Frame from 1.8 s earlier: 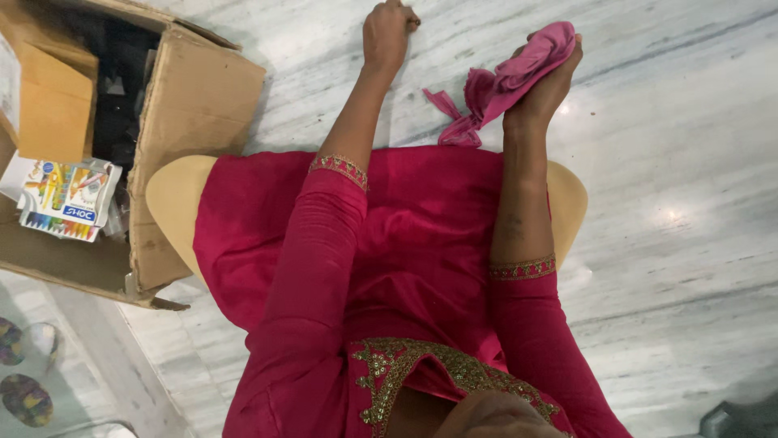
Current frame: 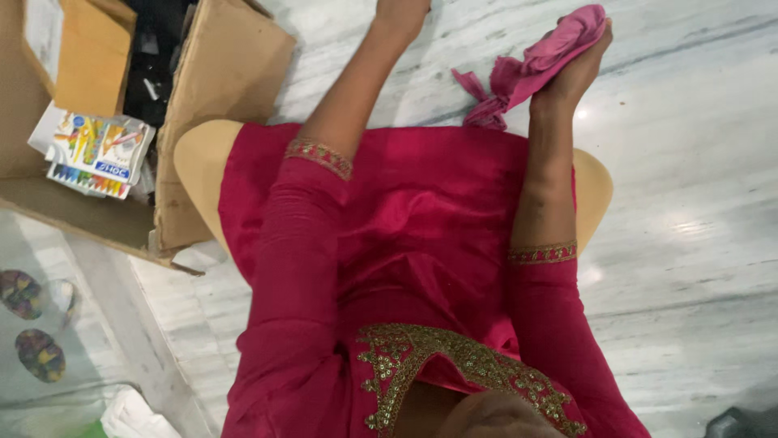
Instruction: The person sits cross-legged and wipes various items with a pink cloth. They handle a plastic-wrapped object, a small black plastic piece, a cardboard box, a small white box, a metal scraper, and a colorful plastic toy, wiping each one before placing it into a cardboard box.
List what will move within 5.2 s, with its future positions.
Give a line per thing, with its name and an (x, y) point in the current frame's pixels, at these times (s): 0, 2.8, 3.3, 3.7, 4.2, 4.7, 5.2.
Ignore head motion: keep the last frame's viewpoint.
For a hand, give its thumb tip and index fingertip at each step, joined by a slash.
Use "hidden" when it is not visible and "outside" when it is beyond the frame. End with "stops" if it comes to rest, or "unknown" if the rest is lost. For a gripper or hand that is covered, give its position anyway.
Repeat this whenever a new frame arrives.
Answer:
pink cloth: (541, 63) (500, 65) (501, 61) (497, 62) (491, 62) (495, 65) (472, 55)
colorful patterned disc: hidden hidden hidden hidden (432, 51) (404, 46) (449, 107)
right hand: (616, 25)/(577, 21) (560, 23)/(522, 46) (558, 19)/(519, 42) (557, 21)/(517, 36) (544, 31)/(512, 26) (498, 66)/(510, 26) (502, 56)/(472, 36)

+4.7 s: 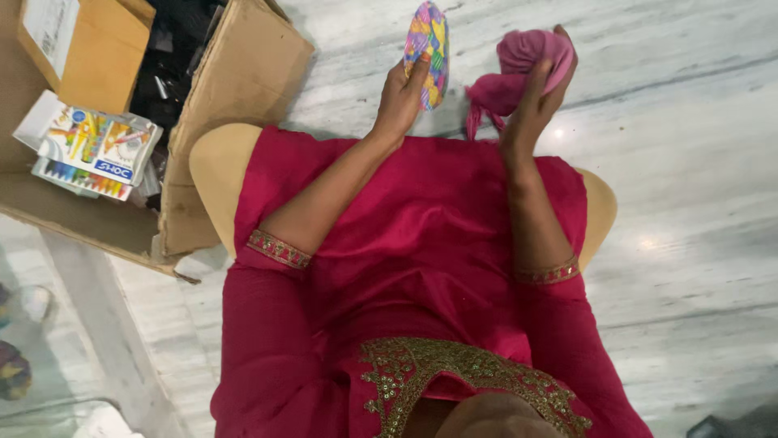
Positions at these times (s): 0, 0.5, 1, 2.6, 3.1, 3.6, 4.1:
pink cloth: (523, 71) (499, 62) (458, 140) (483, 82) (487, 107) (488, 105) (470, 71)
colorful patterned disc: (427, 56) (465, 114) (458, 92) hidden (191, 34) stops
colorful patterned disc: hidden hidden hidden hidden hidden (602, 4) (377, 71)
left hand: (428, 60)/(440, 69) (469, 104)/(482, 109) (452, 77)/(449, 48) unknown
right hand: (528, 70)/(536, 39) (529, 63)/(498, 47) (517, 66)/(458, 68) (488, 65)/(490, 65) (445, 88)/(448, 76) (424, 101)/(428, 90) (464, 69)/(470, 54)

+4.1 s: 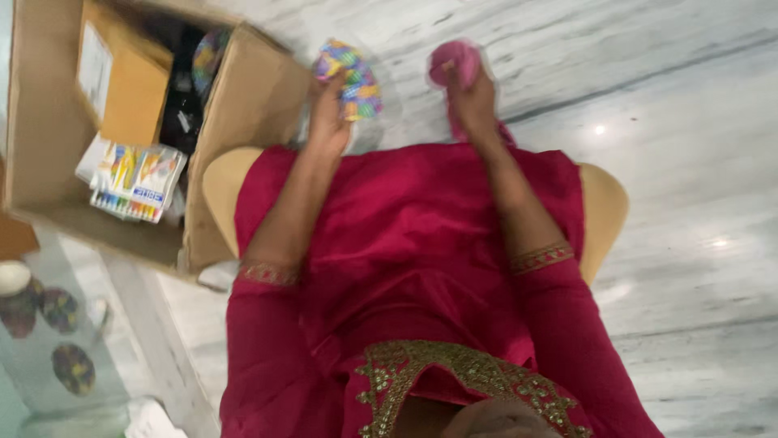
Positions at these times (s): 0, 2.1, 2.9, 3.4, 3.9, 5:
pink cloth: (455, 71) (443, 75) (495, 72) (491, 40) (477, 62) (450, 75)
colorful patterned disc: (349, 80) hidden (156, 62) stops
clear zip bag with dark contents: hidden (451, 80) (363, 79) (410, 96) (421, 98) (397, 88)
left hand: (347, 65)/(340, 48) (273, 48)/(214, 16) (344, 72)/(379, 54) (391, 86)/(425, 66) (409, 100)/(438, 92) (380, 67)/(380, 51)
right hand: (448, 69)/(455, 54) (463, 72)/(456, 62) (523, 51)/(515, 38) (522, 35)/(499, 26) (496, 47)/(479, 31) (451, 63)/(448, 66)

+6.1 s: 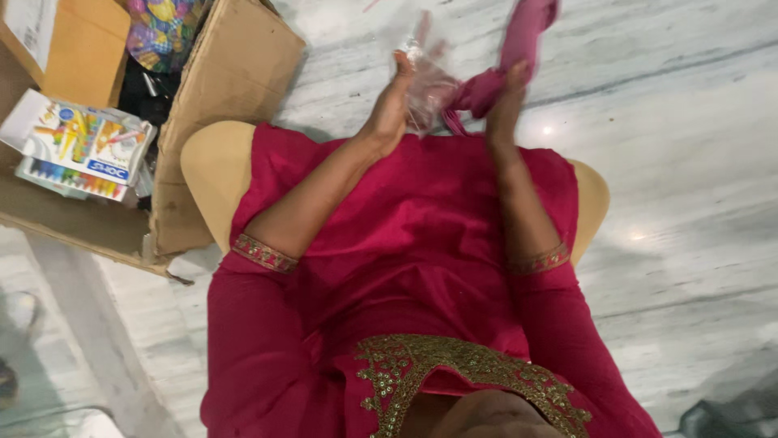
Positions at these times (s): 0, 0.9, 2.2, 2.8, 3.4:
pink cloth: (513, 58) (507, 65) (609, 61) (414, 84) (531, 69)
clear zip bag with dark contents: (423, 75) (131, 83) stops
white packet with red print: hidden hidden (480, 53) (444, 60) (425, 83)
right hand: (507, 78)/(501, 52) (539, 58)/(521, 48) (621, 78)/(619, 67) (407, 118)/(400, 89) (490, 43)/(497, 29)

